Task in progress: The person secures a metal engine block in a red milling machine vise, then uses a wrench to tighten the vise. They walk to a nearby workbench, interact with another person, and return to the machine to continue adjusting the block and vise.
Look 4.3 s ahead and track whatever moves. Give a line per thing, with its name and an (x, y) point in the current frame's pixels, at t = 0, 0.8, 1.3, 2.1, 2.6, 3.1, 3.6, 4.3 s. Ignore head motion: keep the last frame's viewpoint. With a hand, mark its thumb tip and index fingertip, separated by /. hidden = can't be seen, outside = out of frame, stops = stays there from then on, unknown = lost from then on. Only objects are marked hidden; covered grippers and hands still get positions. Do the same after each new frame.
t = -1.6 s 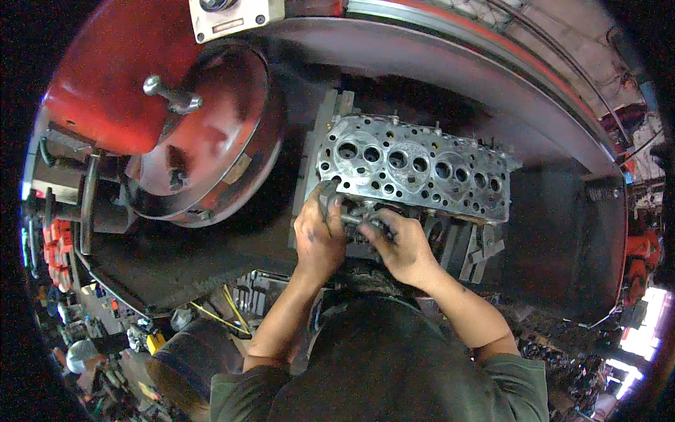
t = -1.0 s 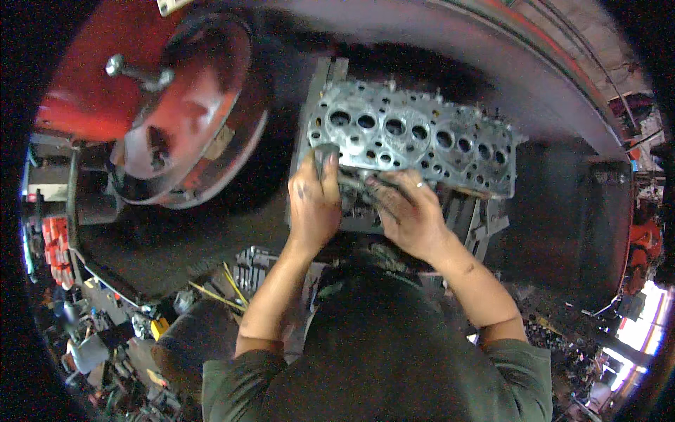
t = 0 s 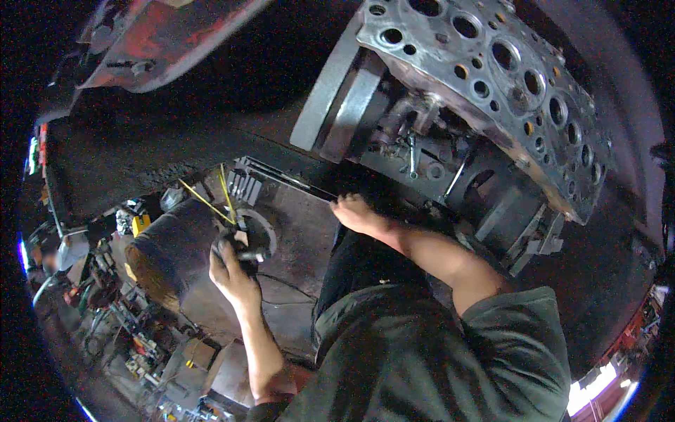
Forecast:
pointed steel clamp plate: (228, 245) (339, 264) (390, 175) outside outside (429, 37) outside outside
long steel bolt: (248, 256) (367, 278) (433, 223) (522, 43) (491, 39) (397, 25) outside hidden
steel hex nut: (259, 257) (351, 251) (465, 238) hidden hidden hidden hidden hidden
left hand: (224, 242)/(234, 234) (347, 265)/(333, 246) (406, 180)/(386, 149) outside outside outside/(453, 4) outside outside
right hand: (338, 211)/(336, 202) (379, 288)/(377, 277) (456, 262)/(464, 231) (559, 91)/(550, 82) (526, 96)/(537, 88) (491, 96)/(476, 96) (481, 59)/(480, 65) (518, 100)/(544, 83)

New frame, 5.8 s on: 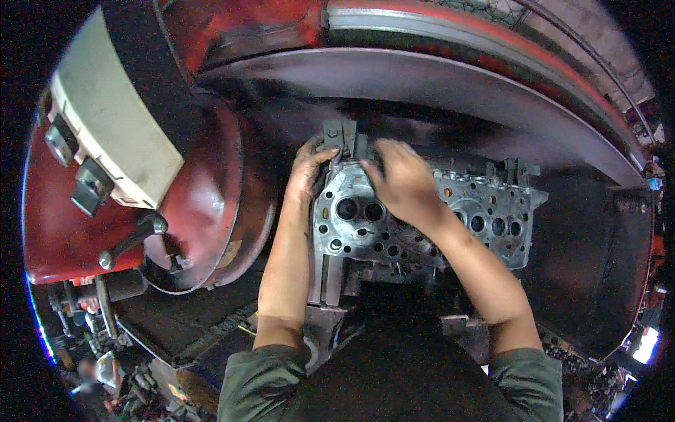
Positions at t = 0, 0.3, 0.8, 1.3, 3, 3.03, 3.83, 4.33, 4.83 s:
pointed steel clamp plate: (333, 138) (335, 133) (320, 112) (325, 195) (419, 369) (420, 369) (410, 333) (445, 263) (439, 235)
long steel bolt: (333, 133) (335, 127) (327, 155) (314, 207) hidden hidden hidden hidden hidden
left hand: (337, 151)/(331, 136) (339, 142)/(334, 127) (335, 121)/(324, 106) (351, 214)/(333, 180) (429, 375)/(405, 354) (430, 375)/(407, 353) (413, 345)/(413, 318) (439, 270)/(426, 232) (430, 240)/(434, 213)
right hand: (370, 167)/(380, 150) (366, 171)/(373, 154) (456, 215)/(470, 197) (455, 217)/(464, 203) (436, 366)/(433, 352) (437, 367)/(434, 354) (426, 352)/(431, 335) (470, 290)/(479, 271) (465, 243)/(468, 226)

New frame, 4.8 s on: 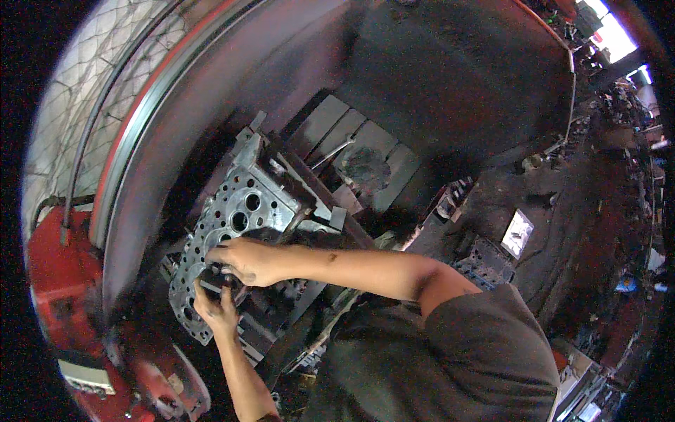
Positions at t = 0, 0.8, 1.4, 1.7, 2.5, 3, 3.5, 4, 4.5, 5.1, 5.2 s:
pointed steel clamp plate: (213, 284) (218, 254) (218, 252) (216, 265) stops
dark greasy rag: (364, 169) (364, 169) (364, 169) (364, 169) (364, 169) (364, 169) (364, 169) (364, 162) (389, 139) (387, 147) (387, 147)
left hand: (224, 285)/(201, 274) (227, 264)/(203, 250) (222, 271)/(205, 257) (225, 271)/(214, 260) (219, 281)/(209, 274) (220, 283)/(207, 275) (212, 286)/(200, 279) (203, 307)/(194, 298) (221, 311)/(202, 302) (210, 310)/(196, 305) (211, 306)/(197, 301)
right hand: (223, 272)/(214, 260) (226, 254)/(215, 242) (239, 248)/(222, 233) (251, 247)/(236, 232) (241, 241)/(234, 226) (329, 305)/(324, 297) (367, 277)/(369, 269) (370, 191)/(370, 173) (389, 168)/(395, 152) (350, 188)/(354, 185) (353, 182)/(357, 179)

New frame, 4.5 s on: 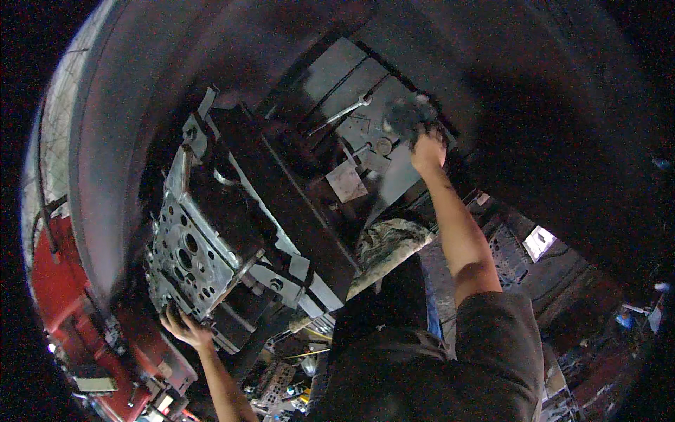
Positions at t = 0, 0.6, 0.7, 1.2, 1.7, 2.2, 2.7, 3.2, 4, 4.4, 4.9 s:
dark greasy rag: (411, 117) (404, 134) (404, 134) (404, 134) hidden hidden hidden hidden hidden hidden hidden
steel clamp plate with bolt and nut: (361, 137) (359, 142) (360, 143) (372, 140) (281, 300) (197, 390) (194, 391) (204, 383) (198, 379) (195, 391) (195, 395)
left hand: (196, 313)/(176, 308) (187, 312)/(174, 305) (186, 310)/(173, 304) (188, 306)/(175, 301) (183, 349)/(166, 340) (202, 396)/(197, 387) (202, 397)/(200, 391) (210, 396)/(204, 380) (202, 391)/(205, 381) (200, 393)/(201, 386) (200, 394)/(203, 387)
right hand: (411, 145)/(422, 126) (357, 162)/(364, 157) (361, 157)/(368, 152) (379, 159)/(391, 146) (301, 330)/(295, 303) (188, 395)/(193, 380) (197, 398)/(189, 385) (209, 394)/(194, 384) (204, 387)/(185, 377) (201, 392)/(183, 384) (201, 399)/(181, 391)

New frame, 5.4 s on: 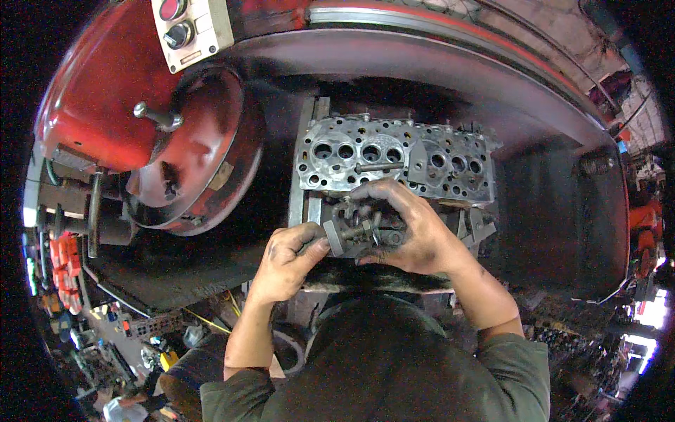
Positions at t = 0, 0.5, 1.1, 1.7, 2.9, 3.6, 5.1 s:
steel clamp plate with bolt and nut: (334, 237) (334, 231) (333, 231) (331, 121) (306, 103) (307, 112) (297, 100)
left hand: (329, 242)/(321, 244) (331, 235)/(321, 241) (334, 231)/(333, 230) (319, 120)/(315, 111) (306, 91)/(297, 100) (307, 110)/(303, 106) (301, 107)/(294, 105)
right hand: (362, 235)/(362, 211) (369, 242)/(363, 210) (356, 256)/(349, 205) (333, 145)/(345, 112) (441, 164)/(449, 157) (444, 162)/(452, 154) (382, 228)/(392, 217)

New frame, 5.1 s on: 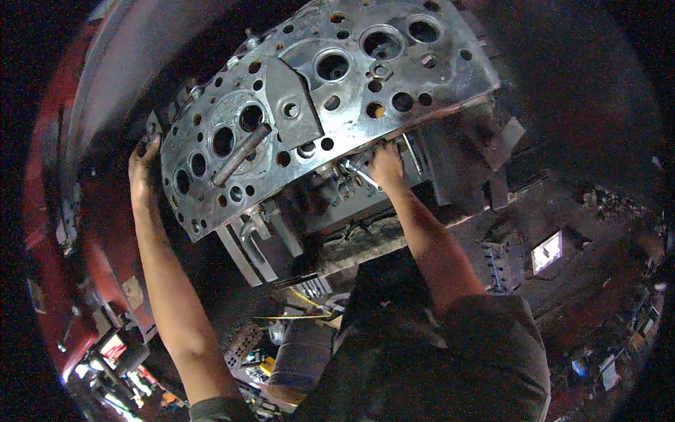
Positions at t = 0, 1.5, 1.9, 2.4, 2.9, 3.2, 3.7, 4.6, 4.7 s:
steel clamp plate with bolt and nut: (153, 129) (173, 128) (171, 129) (171, 128) (173, 127) (171, 125) (196, 113) stops
short steel spacer sleeve: hidden (178, 99) (188, 109) (189, 106) (187, 105) (178, 101) hidden hidden hidden
left hand: (157, 134)/(159, 131) (180, 133)/(175, 130) (178, 136)/(172, 133) (177, 133)/(173, 130) (178, 130)/(175, 128) (176, 129)/(176, 126) (198, 132)/(196, 129) (203, 120)/(193, 108) (199, 120)/(188, 110)
right hand: (370, 161)/(377, 141) (185, 107)/(173, 100) (189, 115)/(178, 121) (192, 108)/(177, 114) (189, 112)/(175, 113) (171, 108)/(169, 102) (160, 114)/(173, 100) (160, 121)/(171, 106) (162, 115)/(171, 101)

